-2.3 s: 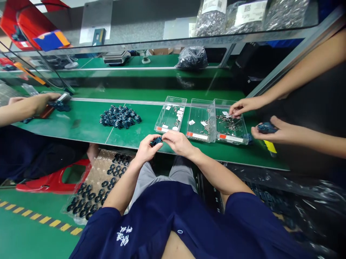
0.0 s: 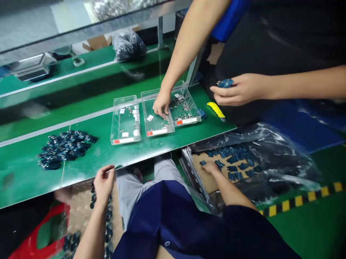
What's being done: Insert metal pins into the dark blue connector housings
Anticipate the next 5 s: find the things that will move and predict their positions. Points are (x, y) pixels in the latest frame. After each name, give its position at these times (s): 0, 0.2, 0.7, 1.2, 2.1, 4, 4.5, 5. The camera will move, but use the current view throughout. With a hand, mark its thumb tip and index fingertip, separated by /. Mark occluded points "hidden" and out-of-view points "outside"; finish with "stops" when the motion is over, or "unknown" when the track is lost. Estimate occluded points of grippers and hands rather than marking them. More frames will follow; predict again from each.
dark blue connector housing: (203, 163) (202, 155) (138, 165) (119, 161) (119, 167) (140, 151) (131, 154) (112, 167)
left hand: (113, 169)/(112, 167) (145, 169)/(147, 162) (143, 169)/(142, 159) (123, 165)/(122, 152) (123, 167)/(120, 158) (144, 154)/(141, 144) (135, 155)/(134, 146) (120, 168)/(119, 160)
right hand: (202, 159)/(204, 161) (199, 159)/(199, 157) (159, 127)/(159, 130) (152, 119)/(155, 120) (123, 166)/(124, 168) (176, 106)/(175, 107) (156, 133)/(163, 129) (120, 168)/(122, 164)

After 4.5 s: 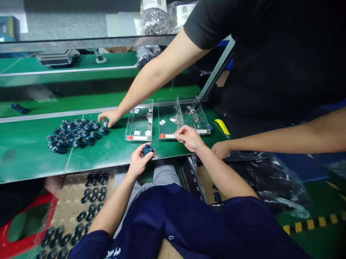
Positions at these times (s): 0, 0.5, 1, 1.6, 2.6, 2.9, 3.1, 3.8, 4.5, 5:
dark blue connector housing: (148, 150) (129, 159) (123, 161) (131, 155) (136, 157) (131, 151) (127, 150) (121, 153) (120, 155) (129, 158)
left hand: (153, 152)/(150, 143) (139, 160)/(136, 154) (132, 162)/(126, 154) (130, 158)/(132, 149) (135, 159)/(139, 154) (131, 153)/(133, 148) (128, 151)/(130, 146) (123, 154)/(124, 148) (123, 157)/(121, 146) (134, 160)/(132, 150)
right hand: (174, 135)/(180, 133) (139, 160)/(139, 157) (136, 159)/(134, 158) (136, 156)/(136, 156) (142, 151)/(143, 152) (152, 122)/(151, 124) (147, 122)/(146, 123) (133, 125)/(132, 122) (128, 153)/(126, 154) (134, 154)/(133, 156)

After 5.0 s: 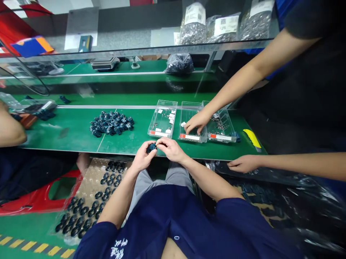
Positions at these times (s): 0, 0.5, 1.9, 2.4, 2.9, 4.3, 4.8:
dark blue connector housing: hidden hidden hidden hidden (229, 192) (157, 151) (158, 152)
left hand: (156, 150)/(155, 142) (151, 151)/(151, 148) (102, 140)/(100, 141) (114, 152)/(111, 151) (124, 150)/(121, 148) (162, 154)/(158, 145) (162, 155)/(161, 147)
right hand: (158, 145)/(156, 147) (153, 143)/(153, 144) (224, 187)/(226, 186) unknown

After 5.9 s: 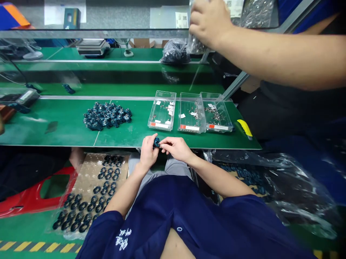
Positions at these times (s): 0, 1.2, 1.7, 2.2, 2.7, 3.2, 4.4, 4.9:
dark blue connector housing: (156, 143) (163, 140) (161, 140) (158, 145) (148, 152) (153, 148) (148, 142) (151, 143)
small white paper slip: (182, 116) (182, 116) (182, 123) (182, 132) (182, 142) (170, 130) (159, 113) (140, 111)
left hand: (157, 145)/(157, 134) (164, 142)/(164, 130) (164, 142)/(162, 132) (160, 147)/(159, 137) (151, 154)/(149, 144) (156, 151)/(155, 141) (152, 145)/(150, 138) (154, 148)/(153, 139)
right hand: (161, 145)/(159, 146) (177, 127)/(177, 129) (189, 116)/(189, 115) unknown

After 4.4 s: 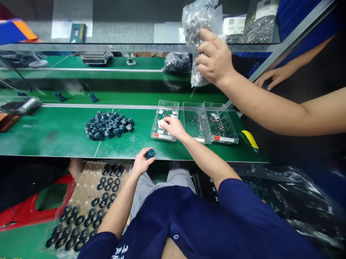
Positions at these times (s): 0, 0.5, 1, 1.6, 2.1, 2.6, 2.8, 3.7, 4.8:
dark blue connector housing: (150, 154) (153, 157) (165, 159) (168, 155) (170, 153) (170, 154) (168, 153) (160, 156) (157, 153)
small white paper slip: (161, 123) (142, 121) stops
left hand: (155, 157)/(153, 149) (157, 163)/(156, 152) (169, 167)/(169, 153) (175, 162)/(170, 150) (174, 159)/(171, 149) (172, 159)/(172, 151) (171, 158)/(171, 149) (170, 159)/(162, 152) (164, 157)/(160, 146)
right hand: (159, 122)/(160, 122) (158, 150)/(152, 148) (183, 148)/(179, 148) (209, 135)/(207, 131) (236, 131)/(232, 133) unknown

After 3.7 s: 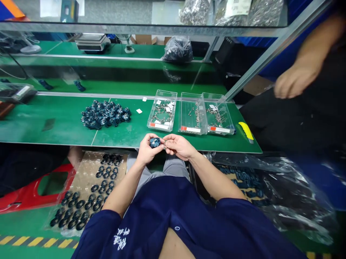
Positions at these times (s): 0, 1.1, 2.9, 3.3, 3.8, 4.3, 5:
dark blue connector housing: (155, 142) (152, 141) (143, 143) (140, 140) (146, 139) (151, 142) (143, 142)
left hand: (164, 146)/(157, 139) (159, 144)/(156, 134) (147, 145)/(147, 139) (147, 142)/(141, 134) (148, 141)/(146, 132) (156, 147)/(152, 138) (149, 142)/(148, 139)
right hand: (165, 143)/(165, 140) (163, 138)/(161, 139) (163, 113)/(161, 113) (161, 112)/(159, 113) (156, 139)/(154, 140) (157, 142)/(155, 144) (150, 139)/(148, 140)

